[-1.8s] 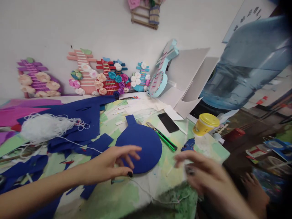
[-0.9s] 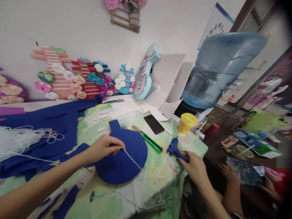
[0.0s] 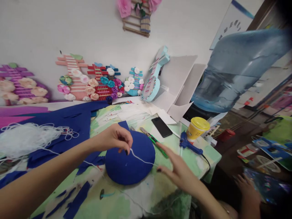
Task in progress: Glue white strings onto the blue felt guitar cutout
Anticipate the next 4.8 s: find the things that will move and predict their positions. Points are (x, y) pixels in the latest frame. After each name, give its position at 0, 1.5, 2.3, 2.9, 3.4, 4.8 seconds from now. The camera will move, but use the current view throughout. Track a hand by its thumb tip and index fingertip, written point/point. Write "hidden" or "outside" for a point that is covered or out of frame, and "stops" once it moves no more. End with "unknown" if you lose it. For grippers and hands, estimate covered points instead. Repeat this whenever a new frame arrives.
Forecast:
length of white string: (138, 158) (136, 148) (137, 150) (138, 150) (138, 153) (131, 136)
left hand: (131, 149)/(128, 150) (123, 122)/(124, 121) (123, 121)/(124, 121) (122, 122)/(124, 121) (122, 122)/(124, 121) (120, 136)/(118, 140)
right hand: (161, 165)/(160, 143) (148, 175)/(143, 180) (153, 186)/(150, 191) (156, 190)/(156, 197) (158, 197)/(156, 201) (180, 46)/(176, 47)

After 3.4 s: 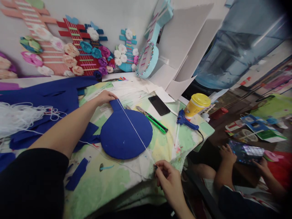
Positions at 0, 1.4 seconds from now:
length of white string: (136, 131) (125, 111)
left hand: (116, 100)/(118, 99) (111, 112)/(110, 117)
right hand: (155, 166)/(154, 169) outside

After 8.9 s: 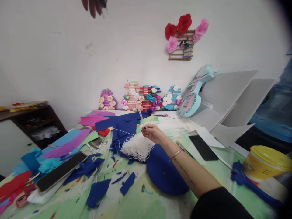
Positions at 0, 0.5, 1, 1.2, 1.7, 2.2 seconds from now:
length of white string: (139, 114) (143, 102) (148, 111) (163, 115) (171, 105) (162, 104)
tangled bundle of white string: (137, 147) (137, 147) (137, 147) (159, 134) (168, 147) (148, 133)
right hand: (142, 130)/(143, 129) (151, 121)/(150, 120) (165, 119)/(164, 119) (168, 111)/(165, 110) (175, 90)/(172, 90) (176, 84)/(171, 87)

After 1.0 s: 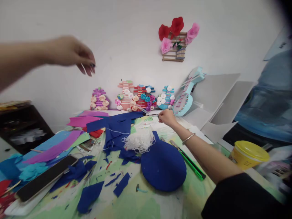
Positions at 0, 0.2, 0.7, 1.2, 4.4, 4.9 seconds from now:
length of white string: (142, 110) (157, 114) (164, 105) (156, 103) hidden hidden
tangled bundle of white string: (140, 140) (153, 133) (162, 145) (142, 133) (140, 126) (140, 126)
gold-handled scissors: (173, 144) (173, 144) (173, 144) (173, 144) (167, 144) (172, 135)
left hand: (98, 71)/(97, 76) (136, 115)/(132, 116) (171, 132)/(170, 133) (151, 126)/(153, 129) unknown
right hand: (159, 118)/(158, 118) (162, 110)/(159, 110) (168, 90)/(165, 89) (169, 84)/(164, 87) (167, 149)/(168, 147) (169, 137)/(171, 137)

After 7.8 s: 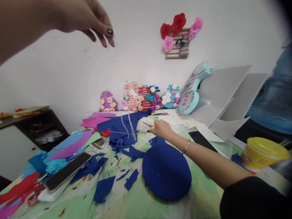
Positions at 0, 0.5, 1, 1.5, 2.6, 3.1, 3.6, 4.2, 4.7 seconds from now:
length of white string: (125, 103) (129, 117) (158, 136) (166, 137) (168, 144) (165, 145) (163, 146) (166, 146) (163, 140)
gold-handled scissors: (151, 127) (163, 114) (181, 105) (191, 109) (180, 111) (176, 129) (174, 129) (172, 126) (200, 121)
left hand: (114, 35)/(109, 41) (129, 70)/(130, 72) (157, 100)/(157, 101) (156, 101)/(156, 101) (162, 109)/(158, 105) (162, 112)/(154, 108) (161, 113)/(154, 109) (164, 116)/(156, 113) (167, 105)/(162, 101)
right hand: (149, 131)/(154, 127) (153, 112)/(157, 117) (160, 107)/(161, 108) (169, 110)/(172, 110) (168, 117)/(169, 119) (174, 131)/(176, 142) (172, 129)/(174, 142) (168, 126)/(173, 139) (195, 111)/(195, 124)

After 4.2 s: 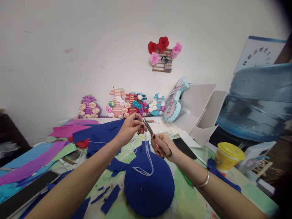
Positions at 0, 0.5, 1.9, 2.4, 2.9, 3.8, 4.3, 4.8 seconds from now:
length of white string: (149, 155) (147, 149) hidden hidden hidden hidden hidden hidden
tangled bundle of white string: (134, 141) (134, 141) (129, 135) (122, 119) (123, 136) (112, 123) (121, 133) (112, 147)
gold-handled scissors: (153, 136) (179, 130) (187, 171) (184, 160) (188, 170) hidden hidden hidden
left hand: (148, 125)/(141, 121) (151, 114)/(147, 110) (132, 134)/(134, 129) (118, 115)/(121, 112) (123, 126)/(121, 124) (72, 113)/(73, 110) (76, 127)/(75, 128) (86, 119)/(83, 120)
right hand: (152, 134)/(156, 148) (175, 120)/(175, 132) (189, 175)/(195, 185) (183, 160)/(184, 162) (130, 129)/(132, 128) (156, 123)/(156, 121) (158, 122)/(152, 125) (144, 141)/(146, 137)

